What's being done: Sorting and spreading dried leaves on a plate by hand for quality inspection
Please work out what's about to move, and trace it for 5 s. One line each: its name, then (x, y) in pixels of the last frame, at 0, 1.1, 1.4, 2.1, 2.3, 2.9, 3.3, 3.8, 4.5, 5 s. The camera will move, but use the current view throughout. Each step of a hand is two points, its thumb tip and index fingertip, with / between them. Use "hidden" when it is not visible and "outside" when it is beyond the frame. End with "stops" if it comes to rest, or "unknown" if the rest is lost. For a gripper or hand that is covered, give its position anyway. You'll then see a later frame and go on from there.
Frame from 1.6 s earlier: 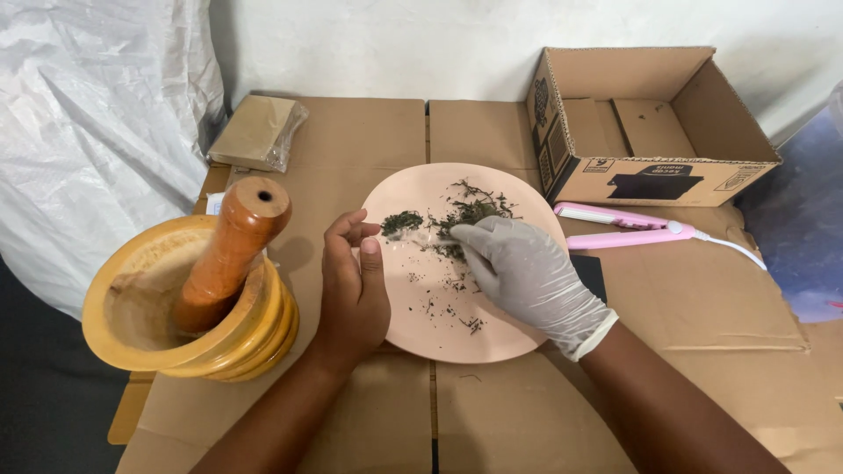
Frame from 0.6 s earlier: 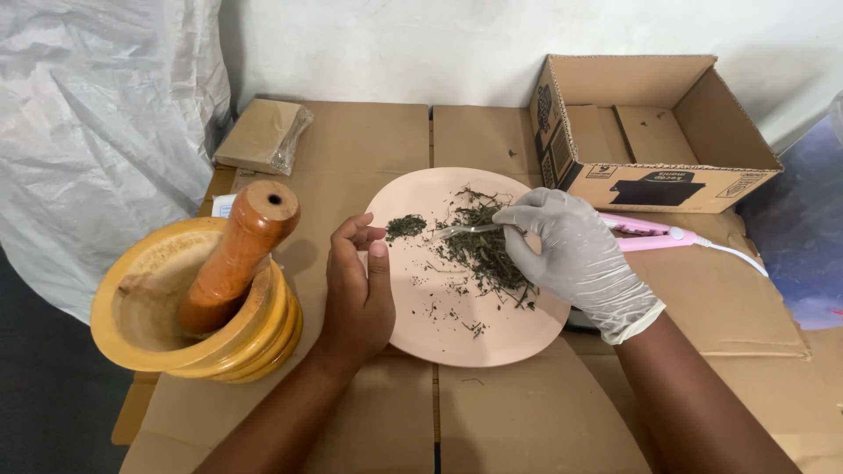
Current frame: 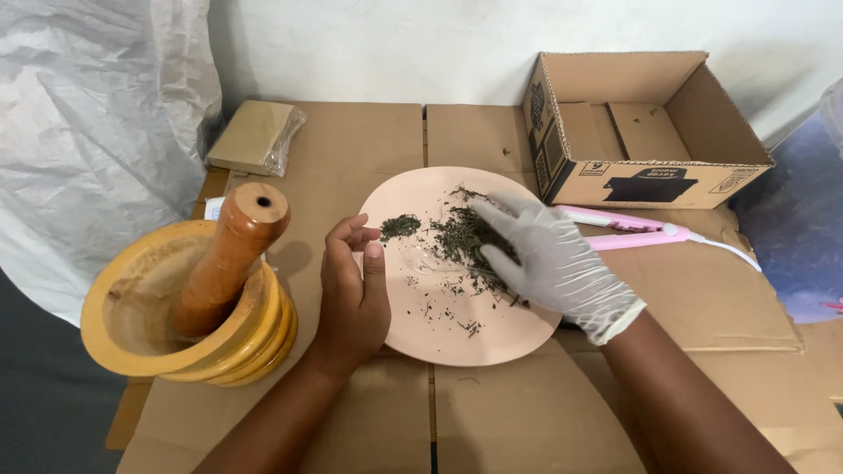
pile of dried green leaves and stems: (468, 240) (468, 247) (472, 251) (476, 252) stops
right hand: (481, 248)/(467, 207) (488, 248)/(485, 243) (492, 234)/(491, 230) (492, 221)/(489, 211) (502, 222)/(486, 190) (498, 243)/(488, 224) (511, 208)/(501, 199) (504, 229)/(492, 221) (501, 219)/(507, 214) (501, 209)/(498, 200)

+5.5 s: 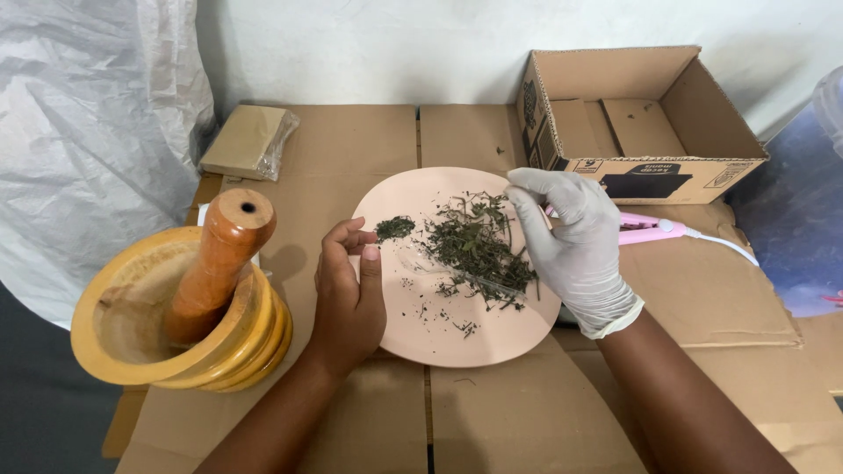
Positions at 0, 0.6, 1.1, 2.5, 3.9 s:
right hand: (507, 191)/(503, 181) (489, 240)/(476, 227) (494, 216)/(489, 202) (508, 212)/(494, 206) (504, 237)/(488, 235)

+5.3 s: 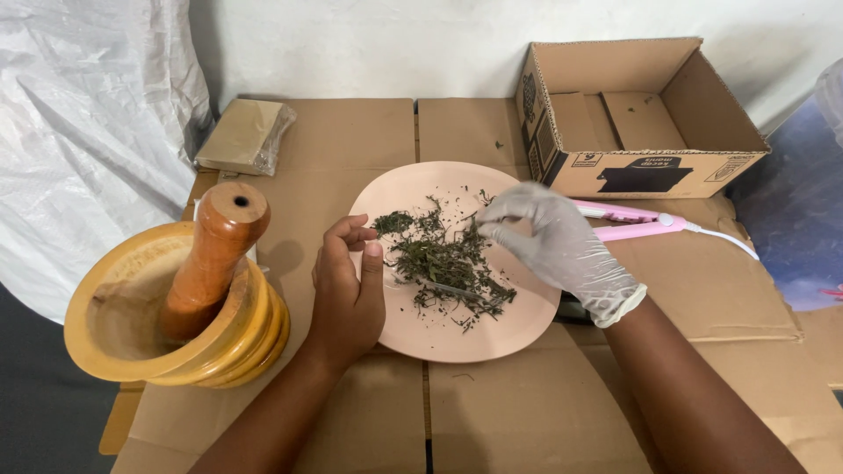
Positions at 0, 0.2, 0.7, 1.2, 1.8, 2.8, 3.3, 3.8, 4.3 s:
left hand: (369, 248)/(365, 223) (369, 247)/(364, 223) (368, 247)/(364, 222) (390, 250)/(371, 222) (403, 257)/(382, 225) stops
right hand: (481, 226)/(477, 223) (502, 207)/(504, 197) (496, 290)/(498, 282) (493, 238)/(486, 221) (514, 204)/(506, 198) (497, 229)/(493, 223) (502, 250)/(495, 245) (506, 239)/(501, 232) (479, 248)/(464, 240)

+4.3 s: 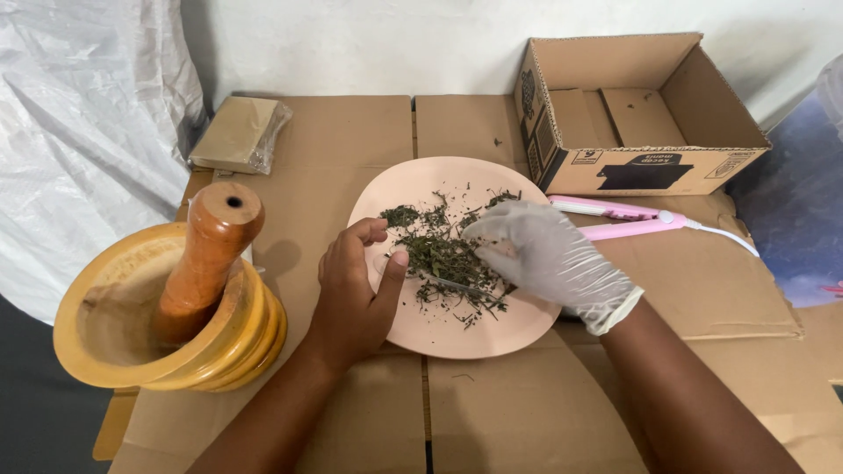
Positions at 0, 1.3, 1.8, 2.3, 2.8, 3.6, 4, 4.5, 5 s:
right hand: (479, 246)/(463, 238) (489, 240)/(477, 226) (493, 207)/(487, 197) (510, 208)/(505, 193) (496, 227)/(485, 223) (511, 203)/(507, 195) (497, 227)/(482, 218) (469, 239)/(441, 226) (470, 228)/(460, 214)

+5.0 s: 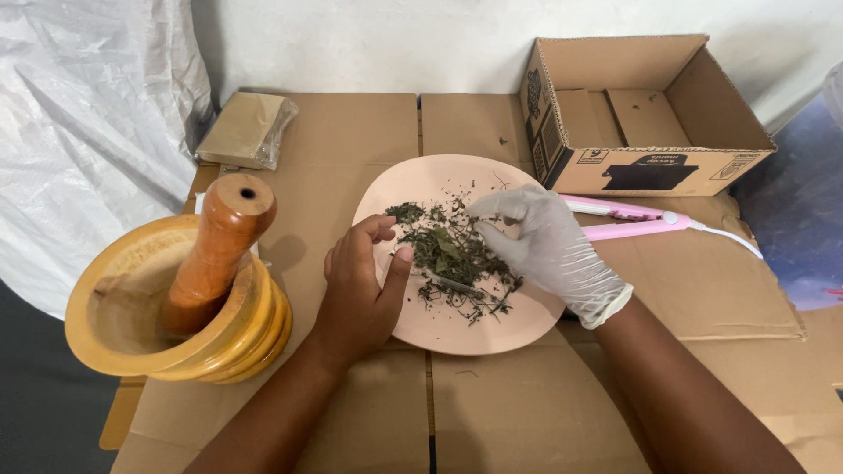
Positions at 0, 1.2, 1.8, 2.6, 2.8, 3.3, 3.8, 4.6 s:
right hand: (475, 227)/(466, 213) (470, 240)/(450, 230) (457, 255)/(452, 246) (500, 187)/(495, 178) (516, 182)/(512, 176) (517, 213)/(508, 204) (489, 233)/(486, 222) (469, 242)/(432, 211)

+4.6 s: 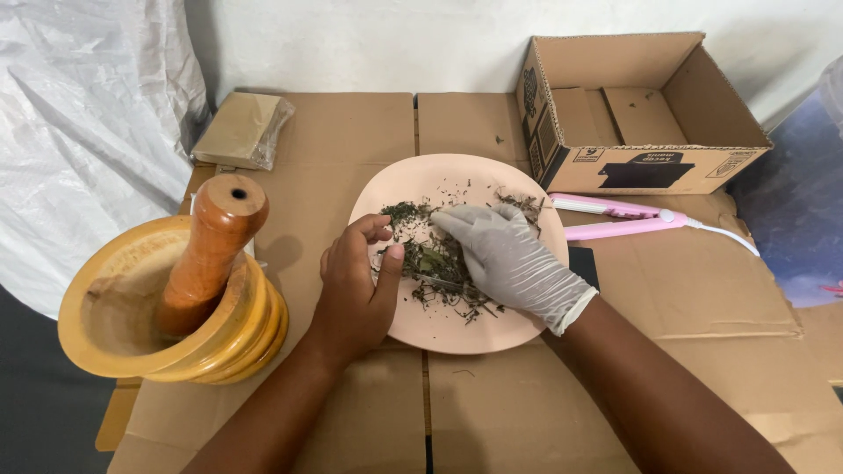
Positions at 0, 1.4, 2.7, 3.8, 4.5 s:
clear plastic spoon: (429, 278) (429, 278) (429, 278) (434, 273) (457, 262)
pile of dried green leaves and stems: (440, 262) (445, 263) (448, 263) (435, 262) (452, 281)
left hand: (393, 249)/(386, 222) (391, 249)/(384, 221) (391, 249)/(385, 221) (386, 248)/(381, 220) (381, 246)/(371, 213)
right hand: (465, 240)/(428, 209) (464, 224)/(451, 210) (491, 237)/(489, 229) (466, 285)/(457, 269) (509, 238)/(478, 242)

